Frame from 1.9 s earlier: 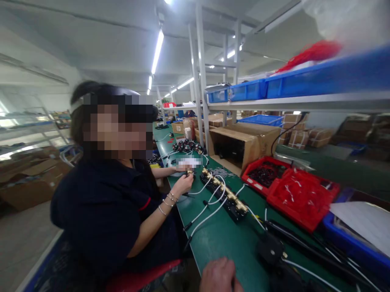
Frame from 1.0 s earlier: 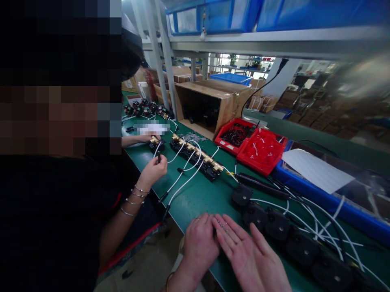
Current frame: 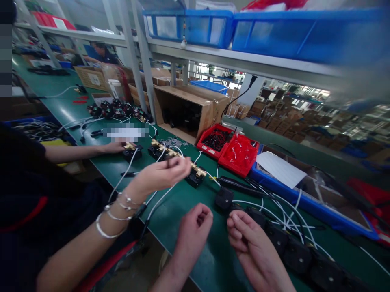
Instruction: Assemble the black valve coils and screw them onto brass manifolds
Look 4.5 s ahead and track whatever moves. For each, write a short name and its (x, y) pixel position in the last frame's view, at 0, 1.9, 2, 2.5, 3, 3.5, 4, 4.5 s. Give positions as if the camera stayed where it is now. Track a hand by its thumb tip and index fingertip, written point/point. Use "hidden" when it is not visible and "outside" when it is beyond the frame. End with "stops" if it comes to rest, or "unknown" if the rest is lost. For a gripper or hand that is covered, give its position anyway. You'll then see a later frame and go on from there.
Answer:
right hand: (234, 215)/(230, 217) (325, 229)/(314, 225) (306, 220)/(296, 219) (232, 198)/(232, 201) (222, 192)/(221, 195) (223, 192)/(223, 192) (238, 183)/(236, 184) (249, 201)/(248, 195)

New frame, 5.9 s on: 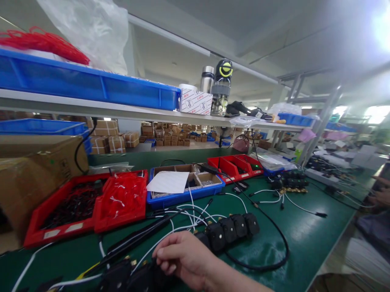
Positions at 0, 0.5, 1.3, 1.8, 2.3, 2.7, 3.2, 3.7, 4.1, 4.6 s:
right hand: (155, 261)/(154, 258) (157, 264)/(154, 258) (140, 279)/(150, 272) outside outside outside outside outside (138, 268)/(143, 258) (151, 262)/(157, 252)

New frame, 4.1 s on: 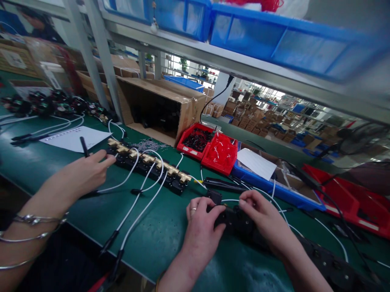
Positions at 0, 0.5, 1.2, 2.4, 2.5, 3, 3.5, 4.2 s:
left hand: (217, 224)/(226, 210) (224, 227)/(229, 208) (237, 226)/(241, 211) (236, 221)/(243, 211) (236, 221)/(243, 211) (236, 221)/(243, 212) (235, 220)/(242, 212) (233, 217)/(241, 213)
right hand: (239, 205)/(238, 201) (259, 212)/(252, 208) (259, 215)/(254, 215) (253, 215)/(248, 215) (252, 215)/(248, 216) (252, 216)/(251, 217) (246, 217)/(249, 222) (242, 217)/(245, 223)

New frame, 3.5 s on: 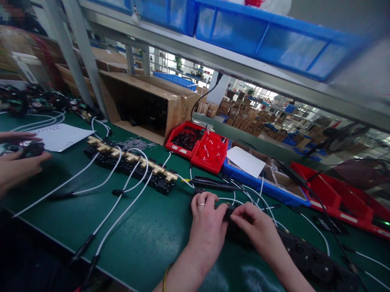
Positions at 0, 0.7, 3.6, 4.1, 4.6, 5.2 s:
small black square tray of screws: (323, 224) (323, 224) (315, 220) (348, 217) (296, 260) (217, 280)
right hand: (231, 216)/(234, 220) (228, 215)/(230, 221) (323, 224)/(323, 220) (353, 221)/(356, 218) (334, 281)/(328, 283) (260, 274)/(247, 254)

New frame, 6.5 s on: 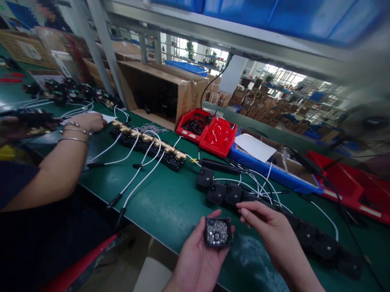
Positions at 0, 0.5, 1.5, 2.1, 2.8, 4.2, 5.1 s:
small black square tray of screws: (218, 233) (218, 227) (216, 226) (220, 228) (226, 233) stops
left hand: (206, 218)/(217, 213) (206, 213)/(217, 209) (204, 212)/(216, 209) (208, 213)/(219, 211) (215, 216)/(224, 214) stops
right hand: (240, 210)/(236, 206) (234, 192)/(230, 189) (231, 189)/(233, 191) (253, 189)/(256, 185) (258, 196)/(254, 194) (254, 199)/(252, 200) (249, 203)/(247, 202)

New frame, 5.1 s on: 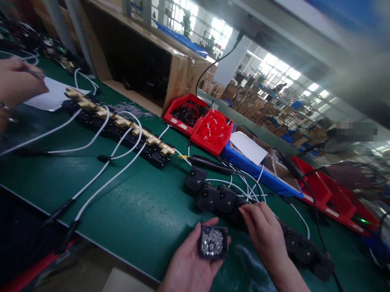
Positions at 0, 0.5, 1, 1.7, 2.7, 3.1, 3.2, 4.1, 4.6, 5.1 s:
small black square tray of screws: (213, 243) (214, 246) outside outside outside outside outside outside outside outside
left hand: (201, 224)/(212, 221) (203, 228)/(215, 225) (221, 285)/outside (220, 264)/(240, 273) (210, 273)/(228, 288) outside outside (197, 291)/outside outside outside
right hand: (243, 212)/(241, 211) (242, 210)/(240, 210) (245, 210)/(240, 208) (243, 211)/(240, 210) (266, 241)/(259, 236) (259, 254)/(247, 246) (246, 247)/(234, 242) (215, 228)/(207, 223) outside outside

